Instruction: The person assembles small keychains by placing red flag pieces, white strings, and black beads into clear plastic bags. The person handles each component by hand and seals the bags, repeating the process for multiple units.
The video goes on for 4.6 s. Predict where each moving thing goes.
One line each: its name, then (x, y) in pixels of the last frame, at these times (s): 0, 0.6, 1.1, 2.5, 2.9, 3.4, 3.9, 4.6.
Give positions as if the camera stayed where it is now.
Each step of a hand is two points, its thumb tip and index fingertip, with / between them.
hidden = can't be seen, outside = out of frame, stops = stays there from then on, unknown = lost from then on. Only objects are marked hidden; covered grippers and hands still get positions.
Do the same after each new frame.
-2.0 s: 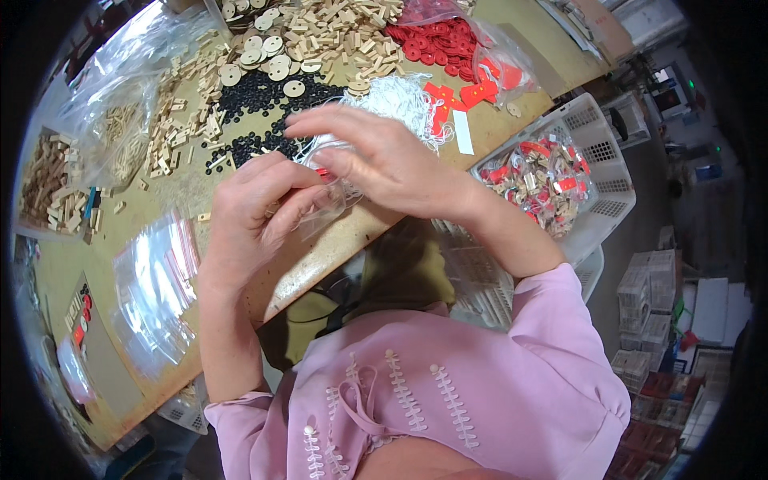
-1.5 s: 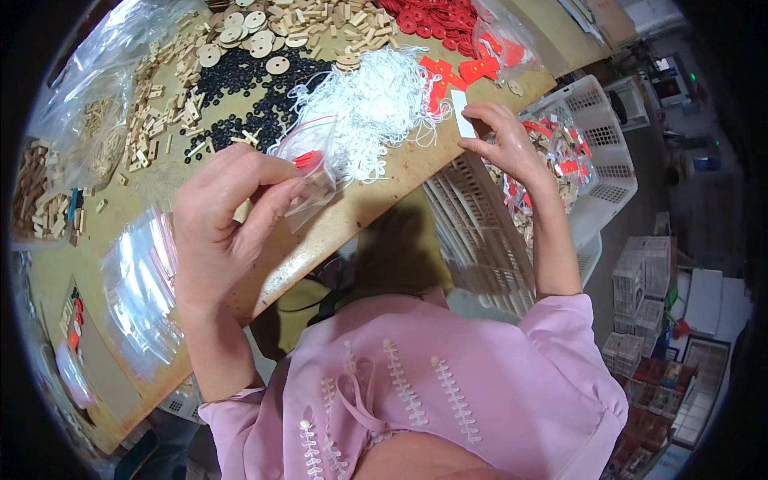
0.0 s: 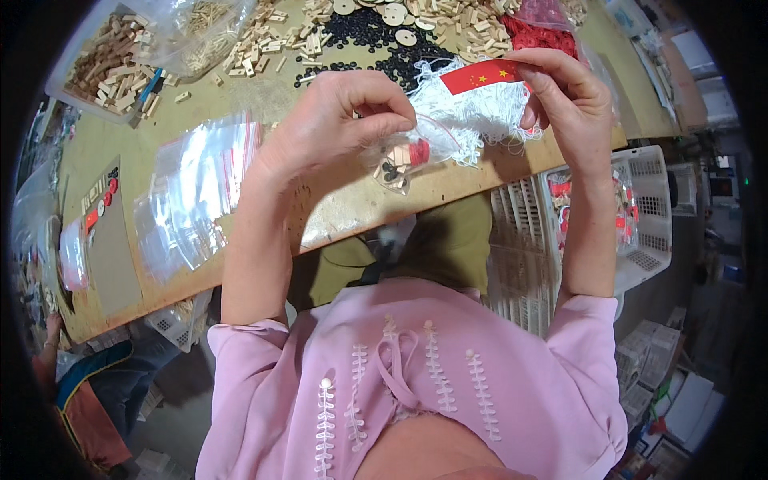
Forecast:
clear zip bag: (410, 154) (404, 147) (404, 147) (435, 223) (454, 195) (431, 175) (402, 176) (398, 205)
red flag sticker with yellow stars: (482, 76) (458, 102) (450, 107) (449, 232) (470, 194) (450, 167) (415, 170) (407, 216)
white string: hidden hidden hidden (374, 130) (379, 140) (354, 147) (338, 165) (321, 156)
left hand: (404, 125)/(401, 121) (414, 123)/(403, 111) (419, 120)/(408, 110) (354, 115)/(360, 108) (361, 137)/(369, 126) (330, 151)/(325, 149) (321, 173)/(312, 164) (310, 185)/(299, 160)
right hand: (523, 70)/(507, 56) (494, 81)/(479, 74) (486, 85)/(470, 78) (473, 221)/(459, 208) (486, 213)/(486, 205) (460, 179)/(464, 175) (437, 189)/(433, 184) (427, 240)/(418, 228)

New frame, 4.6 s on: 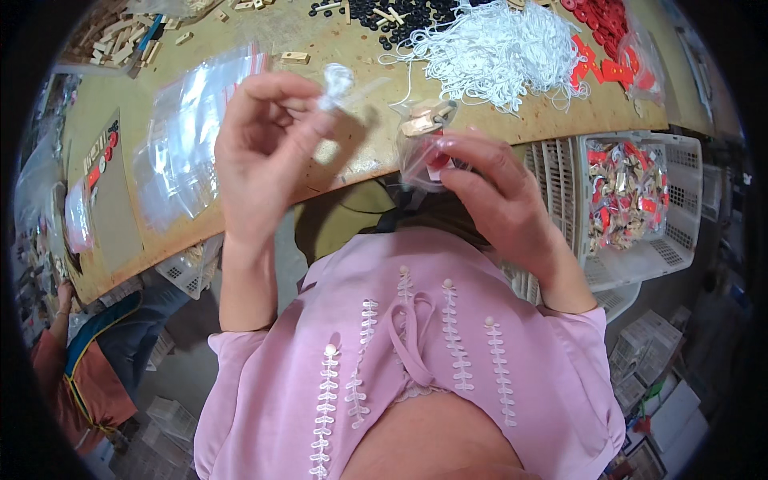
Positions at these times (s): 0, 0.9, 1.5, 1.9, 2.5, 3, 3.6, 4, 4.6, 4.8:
clear zip bag: (426, 146) (415, 134) (412, 125) (403, 121) (416, 137) (417, 89) (451, 124) (492, 137) hidden hidden
red flag sticker with yellow stars: (437, 161) (426, 128) (418, 130) (410, 125) (423, 138) (425, 90) (470, 119) (505, 138) hidden hidden
white string: (336, 84) (421, 134) (401, 134) (382, 127) (399, 146) (392, 67) (446, 98) (483, 116) hidden hidden
left hand: (322, 118)/(308, 88) (420, 188)/(408, 135) (387, 113)/(388, 107) (363, 92)/(378, 102) (379, 117)/(368, 116) (424, 113)/(429, 81) (446, 148)/(430, 70) (453, 161)/(455, 94) (218, 128)/(207, 137) (207, 134)/(202, 143)
right hand: (457, 190)/(448, 175) (444, 150)/(436, 142) (442, 110)/(434, 99) (446, 88)/(434, 78) (454, 93)/(442, 90) (479, 46)/(457, 37) (461, 126)/(438, 103) (500, 140)/(484, 101) (653, 168)/(661, 155) (592, 125)/(589, 108)

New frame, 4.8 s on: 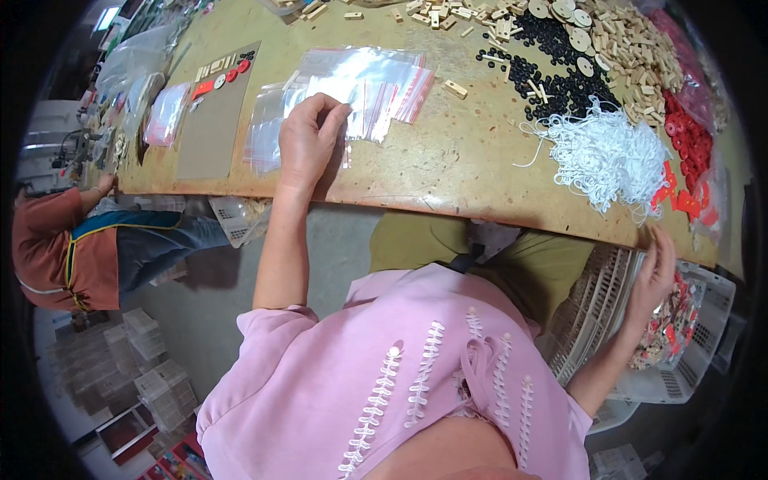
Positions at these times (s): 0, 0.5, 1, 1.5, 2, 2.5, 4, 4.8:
clear zip bag: (334, 134) (463, 187) (482, 182) (489, 184) (455, 187) (437, 192) (478, 199) (487, 187)
few wooden blocks: hidden hidden hidden hidden hidden hidden (286, 52) (493, 133)
left hand: (342, 111)/(333, 116) (444, 169)/(439, 165) (477, 176)/(473, 164) (472, 181)/(475, 174) (438, 208)/(430, 197) (311, 22)/(309, 9) (295, 57)/(289, 53) (483, 152)/(497, 119)
right hand: (654, 243)/(656, 228) (476, 183)/(461, 181) (492, 181)/(488, 190) (493, 188)/(493, 207) (483, 200)/(476, 186) (482, 210)/(467, 200) (515, 223)/(514, 213) (499, 186)/(491, 173)

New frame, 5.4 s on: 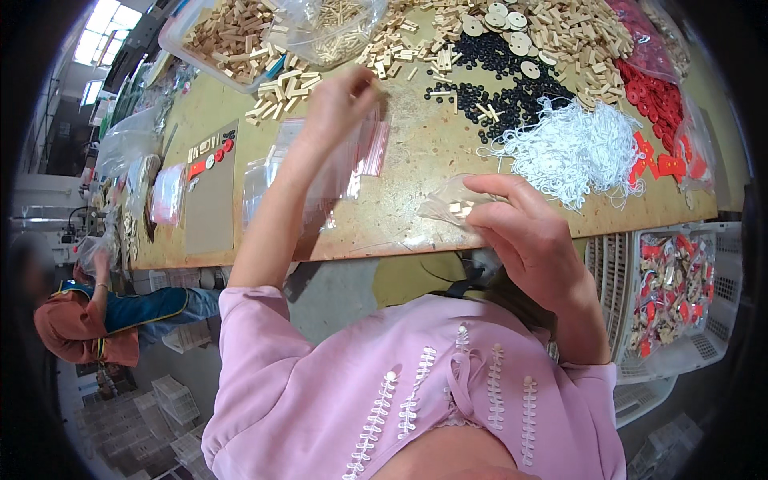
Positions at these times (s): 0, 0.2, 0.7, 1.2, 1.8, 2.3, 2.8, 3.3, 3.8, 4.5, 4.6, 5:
clear zip bag: (454, 203) (447, 202) (452, 197) (457, 194) (464, 191) (462, 192) (463, 178) (469, 186) (486, 196) (486, 202) (482, 202) (473, 207)
few wooden blocks: (461, 209) (454, 210) (461, 203) (463, 201) (466, 197) (466, 199) (470, 198) (475, 198) (491, 207) (492, 212) (488, 214) (474, 218)
thin wooden sticks: hidden (346, 68) (375, 73) (467, 162) hidden hidden hidden hidden hidden hidden hidden hidden
small wooden pieces: hidden hidden hidden hidden (440, 74) (437, 67) (475, 123) hidden hidden hidden hidden hidden
handful of black beads: hidden hidden hidden hidden hidden hidden hidden hidden hidden (486, 80) (463, 67) (463, 89)
left hand: (375, 91)/(373, 82) (351, 71)/(346, 65) (374, 81)/(379, 62) (451, 156)/(457, 137) (429, 80)/(433, 68) (430, 80)/(428, 72) (469, 136)/(464, 124) (448, 86)/(455, 78) (492, 60)/(488, 49) (490, 63)/(485, 69) (476, 47)/(479, 59) (436, 62)/(481, 72)
right hand: (479, 223)/(475, 218) (477, 223)/(473, 218) (484, 210)/(478, 205) (473, 200)/(463, 192) (490, 217)/(485, 207) (490, 215)/(485, 206) (497, 193)/(495, 187) (497, 210)/(494, 205) (508, 226)/(506, 217) (511, 225)/(509, 215) (509, 225)/(507, 215) (506, 224)/(500, 219)

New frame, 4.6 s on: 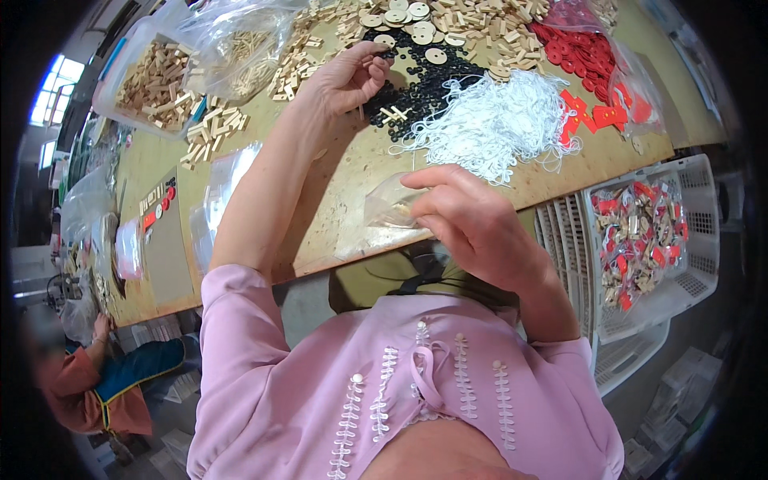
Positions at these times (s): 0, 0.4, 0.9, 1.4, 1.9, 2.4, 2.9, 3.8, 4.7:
clear zip bag: (392, 202) (385, 208) (382, 208) (385, 211) (375, 214) (367, 168) (350, 158) (397, 193) (465, 166)
few wooden blocks: (401, 211) (389, 218) (384, 217) (385, 223) (375, 222) (369, 185) (353, 176) hidden hidden
handful of black beads: (372, 70) (375, 91) (377, 96) (333, 84) (319, 87) (301, 93) (321, 83) (395, 214) (460, 185)
left hand: (381, 47)/(386, 58) (344, 71)/(390, 71) (364, 89)/(395, 74) (322, 63)/(352, 64) (323, 96)/(320, 92) (348, 99)/(347, 93) (282, 55)/(339, 48) (345, 53)/(359, 44) (480, 104)/(475, 100)
right hand: (427, 217)/(419, 208) (424, 217)/(414, 214) (416, 217)/(409, 211) (420, 221)/(414, 215) (412, 218)/(406, 213) (401, 173)/(397, 165) (377, 157)/(372, 148) (434, 184)/(432, 178) (496, 166)/(496, 159)

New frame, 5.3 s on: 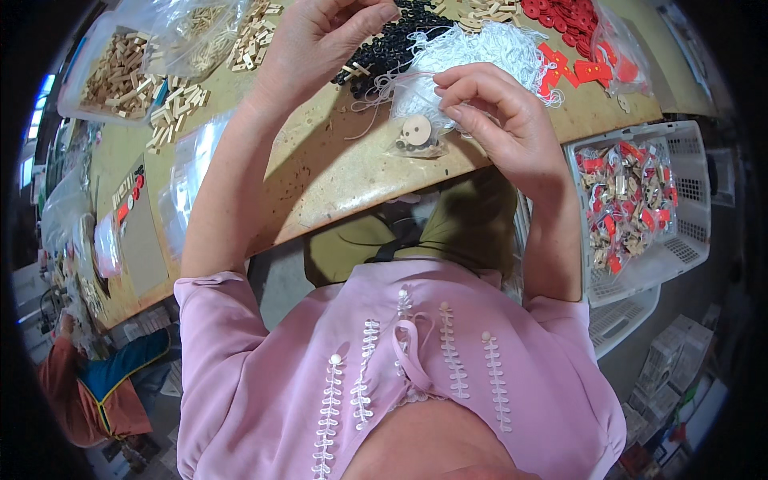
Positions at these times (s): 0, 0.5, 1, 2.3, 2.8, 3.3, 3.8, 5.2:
clear zip bag: (419, 116) (420, 143) (440, 137) (434, 112) (439, 120) (455, 114) (448, 119) (439, 94)
handful of black beads: (418, 145) (414, 165) (431, 156) hidden hidden hidden hidden hidden
round wooden disc with holes: (416, 130) (416, 155) (434, 148) hidden hidden hidden hidden hidden
flat wooden pieces: hidden hidden outside (434, 119) (437, 120) (454, 114) (447, 118) (442, 109)
flat wooden pieces: hidden hidden hidden hidden hidden outside (454, 3) (449, 31)
left hand: (387, 14)/(395, 15) (428, 12)/(419, 5) (432, 3)/outside (453, 86)/(460, 66) outside (464, 7)/outside (453, 6)/outside (458, 43)/(458, 36)
right hand: (453, 110)/(449, 107) (453, 144)/(453, 138) (459, 144)/(462, 138) (461, 134)/(454, 123) (455, 150)/(461, 139) (472, 140)/(476, 132) (465, 143)/(468, 134) (464, 126)/(462, 115)

